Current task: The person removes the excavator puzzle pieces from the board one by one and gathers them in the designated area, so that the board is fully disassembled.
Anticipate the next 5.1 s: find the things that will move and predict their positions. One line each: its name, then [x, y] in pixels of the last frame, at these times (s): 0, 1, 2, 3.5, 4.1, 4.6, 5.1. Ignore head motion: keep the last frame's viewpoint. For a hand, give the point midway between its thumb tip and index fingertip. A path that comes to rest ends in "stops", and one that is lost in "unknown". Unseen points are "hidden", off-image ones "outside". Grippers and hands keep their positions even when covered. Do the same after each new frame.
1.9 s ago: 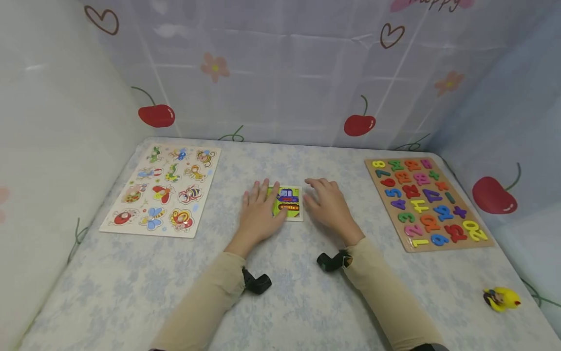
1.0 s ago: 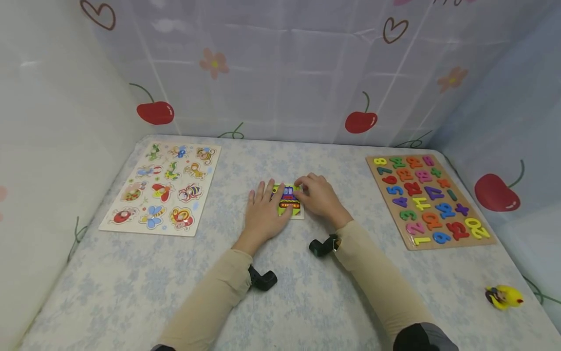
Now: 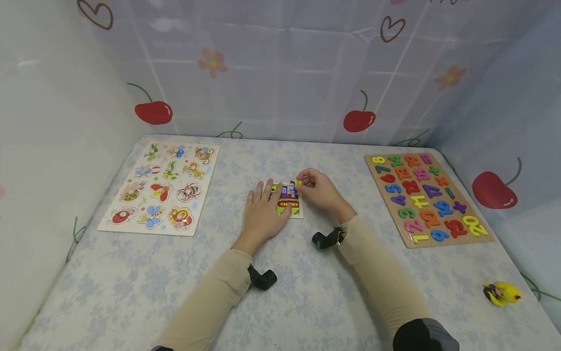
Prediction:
green and blue cab corner puzzle piece: [297, 183] [352, 171] hidden [355, 173] stops
blue cab window puzzle piece: [286, 190] [286, 190] [286, 190] [283, 189] [284, 188] [316, 171] [340, 170]
right hand: [299, 183] [356, 170] [344, 167] [286, 187] [288, 186] [320, 171] [344, 169]

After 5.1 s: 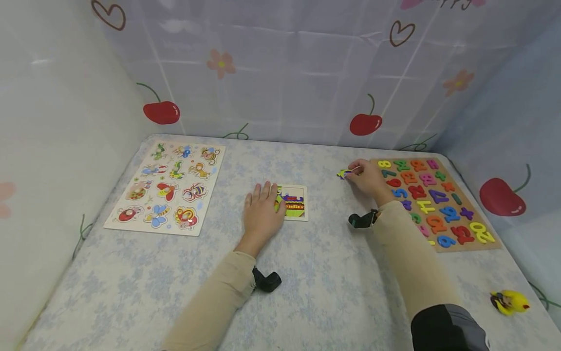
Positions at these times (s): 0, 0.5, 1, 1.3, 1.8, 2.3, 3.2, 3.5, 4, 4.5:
green excavator arm corner puzzle piece: [280, 192] [280, 192] [280, 192] [280, 192] [280, 192] [277, 192] [305, 175] [324, 171] [329, 170] [329, 171]
right hand: [350, 172] [350, 172] [338, 171] [311, 177] [282, 188] [280, 189] [308, 174] [327, 169] [333, 168] [333, 169]

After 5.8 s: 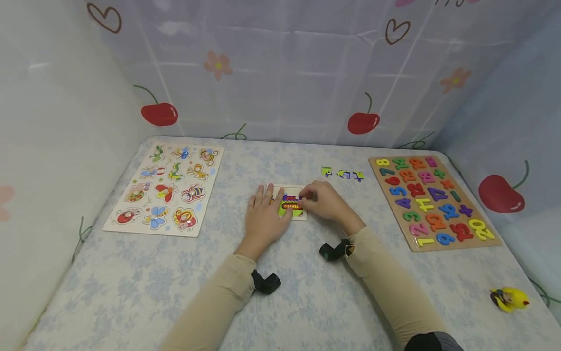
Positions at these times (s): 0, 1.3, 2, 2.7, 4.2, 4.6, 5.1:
purple and red edge puzzle piece: [298, 201] [298, 195] [355, 192] [361, 192] stops
right hand: [301, 200] [305, 195] [360, 189] [367, 189] [300, 195] [287, 198] [287, 197]

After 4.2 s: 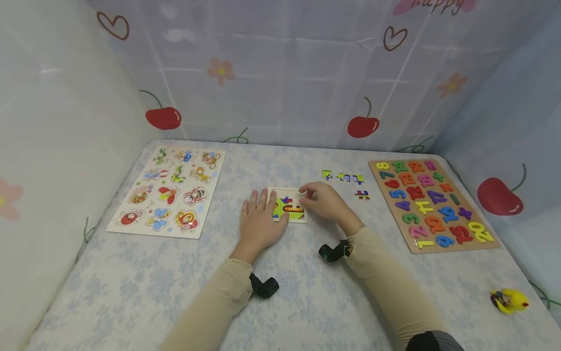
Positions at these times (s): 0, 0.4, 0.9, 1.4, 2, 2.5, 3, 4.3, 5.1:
purple and red center puzzle piece: [288, 203] [287, 202] [287, 202] [292, 197] [342, 191] [347, 191] stops
right hand: [301, 197] [288, 200] [288, 199] [293, 194] [342, 188] [348, 188] [347, 190] [285, 196] [281, 201]

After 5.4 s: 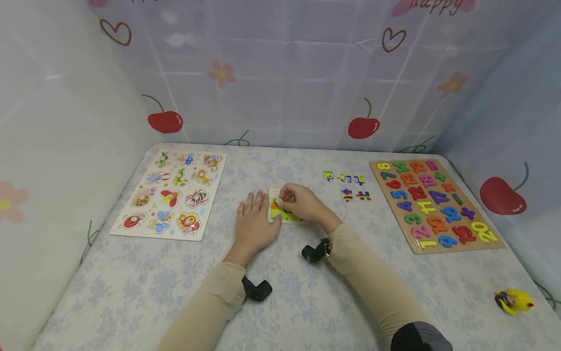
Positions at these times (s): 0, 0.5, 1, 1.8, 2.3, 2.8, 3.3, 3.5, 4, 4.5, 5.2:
green and orange bucket puzzle piece: [277, 203] [281, 200] [321, 191] [329, 188] [330, 190] stops
green and red track corner puzzle piece: [297, 218] [297, 218] [297, 218] [297, 218] [297, 218] [297, 218] [299, 214] [299, 214] [307, 211] [345, 211] [367, 213]
right hand: [282, 202] [287, 197] [326, 190] [334, 188] [331, 191] [307, 206] [300, 213] [300, 212] [308, 208] [346, 208] [368, 210]

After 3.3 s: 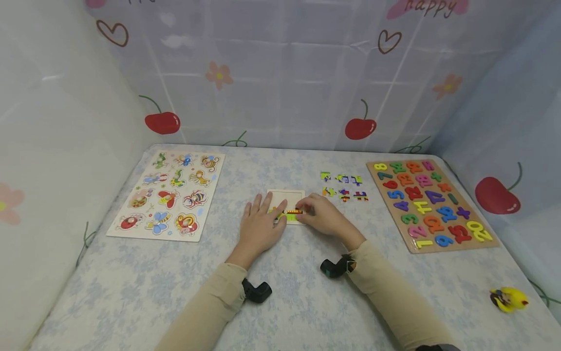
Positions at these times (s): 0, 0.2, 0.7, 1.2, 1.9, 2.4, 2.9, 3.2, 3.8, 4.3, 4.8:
green and red track corner puzzle piece: [296, 214] [296, 214] [305, 211] [342, 211] [365, 213] stops
right hand: [298, 213] [298, 212] [306, 208] [344, 208] [366, 210] [365, 211] [350, 206] [329, 207] [297, 214] [293, 218] [291, 216]

